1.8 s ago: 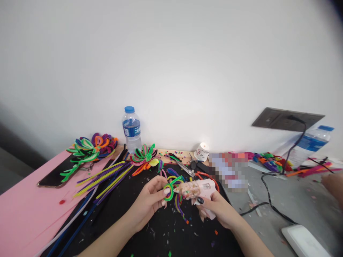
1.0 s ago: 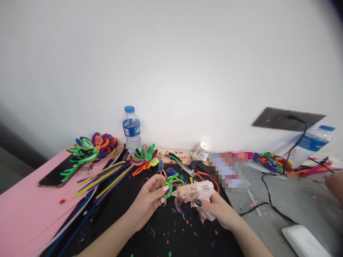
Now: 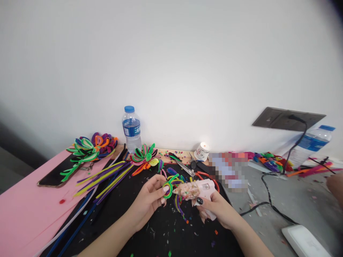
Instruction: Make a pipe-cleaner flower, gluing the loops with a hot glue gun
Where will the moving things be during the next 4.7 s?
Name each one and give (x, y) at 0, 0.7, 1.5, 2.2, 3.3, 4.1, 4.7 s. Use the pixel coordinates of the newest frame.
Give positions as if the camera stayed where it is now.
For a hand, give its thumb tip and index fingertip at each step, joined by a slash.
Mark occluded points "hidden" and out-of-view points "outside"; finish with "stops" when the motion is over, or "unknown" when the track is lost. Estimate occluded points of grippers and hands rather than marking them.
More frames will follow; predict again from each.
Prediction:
pink hot glue gun: (200, 190) (201, 189) (202, 189) (202, 188) (203, 188) (205, 186) (207, 186)
right hand: (197, 200)/(196, 203) (198, 197)/(197, 202) (197, 196)/(198, 201) (197, 195)/(198, 200) (200, 193)/(199, 198) (201, 192)/(199, 196) (202, 191)/(200, 197)

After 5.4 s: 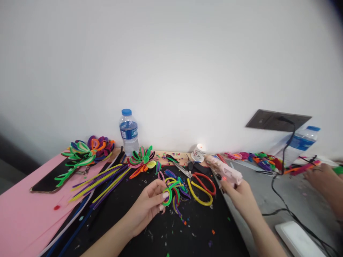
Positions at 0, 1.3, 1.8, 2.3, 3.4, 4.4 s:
pink hot glue gun: (226, 171) (260, 189) stops
green, yellow and purple pipe-cleaner loop: (168, 196) (170, 202) (171, 202) (171, 197) (172, 195) (172, 194)
left hand: (169, 194)/(166, 191) (172, 200)/(169, 198) (172, 199)/(169, 197) (172, 194)/(168, 192) stops
right hand: (219, 179)/(218, 175) (190, 187)/(186, 191) (187, 190)/(184, 194) (186, 192)/(185, 199) (180, 192)/(182, 202) (179, 193)/(180, 203)

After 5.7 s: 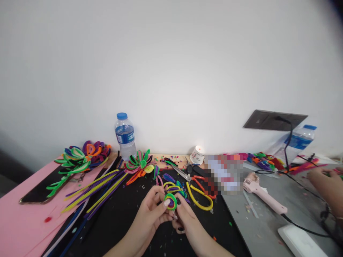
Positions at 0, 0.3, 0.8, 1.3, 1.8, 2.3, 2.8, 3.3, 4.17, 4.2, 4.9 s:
green, yellow and purple pipe-cleaner loop: (170, 201) (171, 203) (172, 206) (171, 206) (171, 204) (171, 205) (176, 198) (179, 194) (177, 199) (177, 199) (182, 195)
left hand: (171, 199)/(166, 196) (172, 201)/(166, 197) (172, 202)/(169, 197) (172, 201)/(169, 192) (171, 201)/(170, 191) (172, 199)/(170, 191) (167, 197)/(170, 190) (167, 197)/(171, 190) (171, 197)/(168, 193) (170, 198)/(168, 193) (161, 191)/(162, 192)
right hand: (177, 200)/(166, 198) (178, 202)/(167, 203) (174, 205)/(169, 194) (171, 208)/(168, 203) (171, 209)/(168, 202) (170, 210)/(167, 201) (176, 199)/(174, 195) (180, 194)/(176, 192) (179, 196)/(174, 196) (179, 196)/(174, 196) (185, 191)/(179, 193)

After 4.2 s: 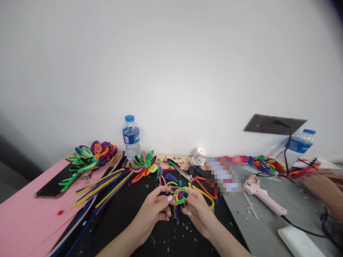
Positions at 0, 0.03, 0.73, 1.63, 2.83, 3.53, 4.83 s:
green, yellow and purple pipe-cleaner loop: (181, 196) (181, 197) (185, 193) (182, 195) (177, 203) stops
left hand: (174, 195)/(172, 191) (174, 195)/(172, 191) (166, 189)/(166, 190) (171, 201)/(171, 188) (174, 213)/(181, 200) (171, 213)/(180, 200) (173, 211)/(178, 202)
right hand: (183, 193)/(177, 193) (183, 193)/(177, 193) (188, 189)/(182, 191) (182, 199)/(180, 192) (179, 211)/(182, 195) stops

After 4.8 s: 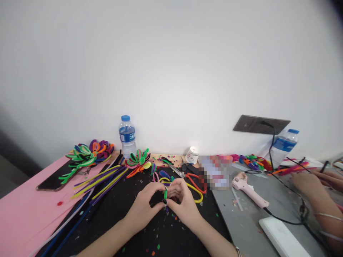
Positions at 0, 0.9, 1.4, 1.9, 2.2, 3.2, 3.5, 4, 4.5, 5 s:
right hand: (167, 201)/(172, 188) (166, 200)/(171, 188) (167, 201)/(171, 188) (167, 201)/(170, 188) (165, 202)/(170, 188) (165, 199)/(171, 186) (166, 197)/(171, 185) (168, 194)/(170, 186) (168, 193)/(169, 186) (167, 195)/(168, 187)

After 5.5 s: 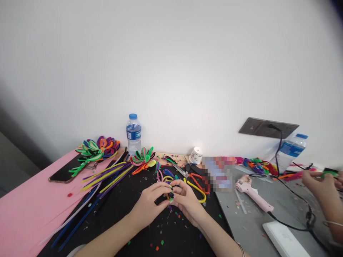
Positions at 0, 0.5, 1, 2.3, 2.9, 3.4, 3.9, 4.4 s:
green, yellow and purple pipe-cleaner loop: (171, 196) (170, 196) (171, 192) (169, 191) (170, 191) (173, 186) (173, 187) (170, 190)
left hand: (168, 199)/(173, 195) (168, 198)/(173, 194) (168, 198)/(173, 186) (159, 181)/(163, 178) (161, 181)/(162, 175) (158, 176)/(162, 174) (162, 180)/(164, 179) (163, 184)/(168, 182)
right hand: (172, 195)/(174, 186) (172, 196)/(174, 185) (171, 196)/(175, 185) (169, 198)/(173, 186) (171, 196)/(175, 184) (173, 192)/(179, 181) (174, 192)/(179, 181) (172, 197)/(175, 181)

